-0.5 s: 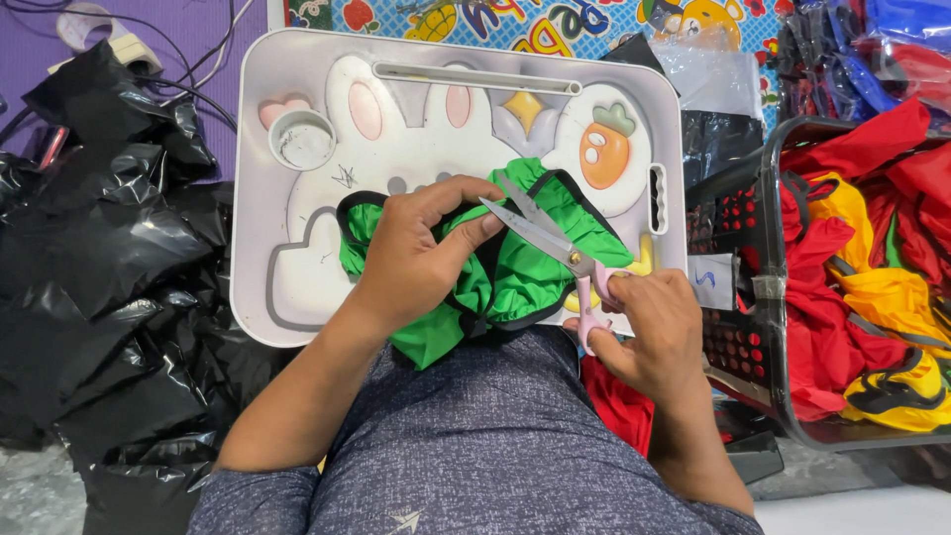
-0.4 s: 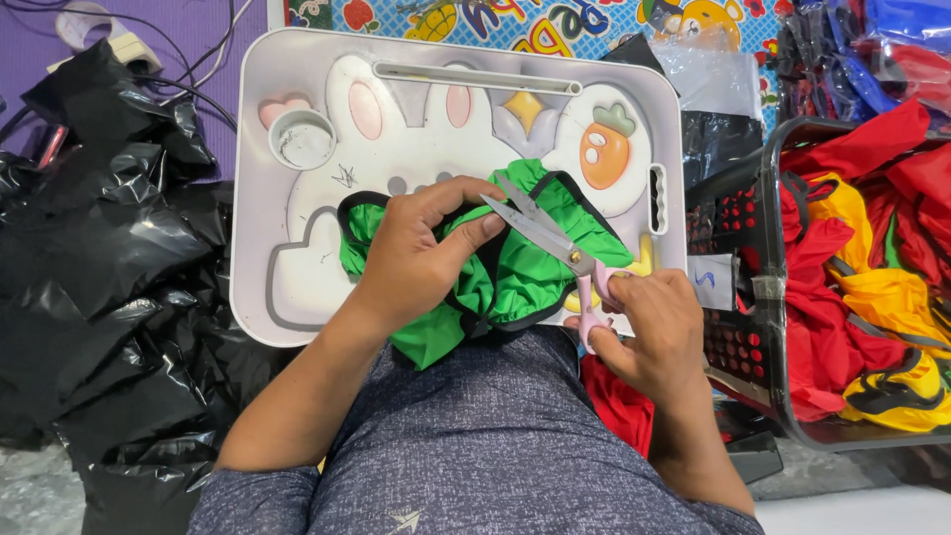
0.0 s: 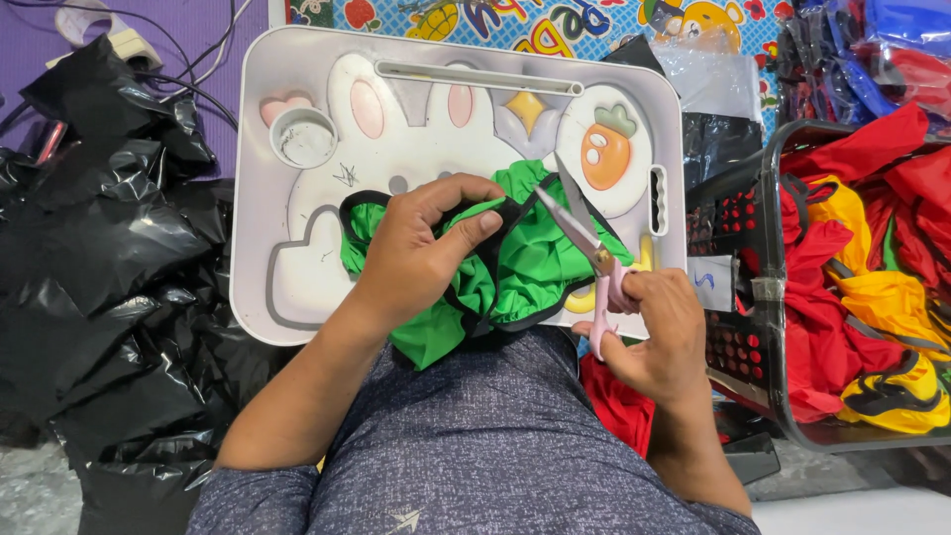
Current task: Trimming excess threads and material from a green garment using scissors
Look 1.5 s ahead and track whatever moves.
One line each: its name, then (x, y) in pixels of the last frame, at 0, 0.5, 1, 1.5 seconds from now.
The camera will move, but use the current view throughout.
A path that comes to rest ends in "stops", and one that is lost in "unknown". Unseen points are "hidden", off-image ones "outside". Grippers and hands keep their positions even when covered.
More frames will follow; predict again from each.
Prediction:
pink-handled scissors: (600, 257) (572, 256) (586, 259) (579, 252)

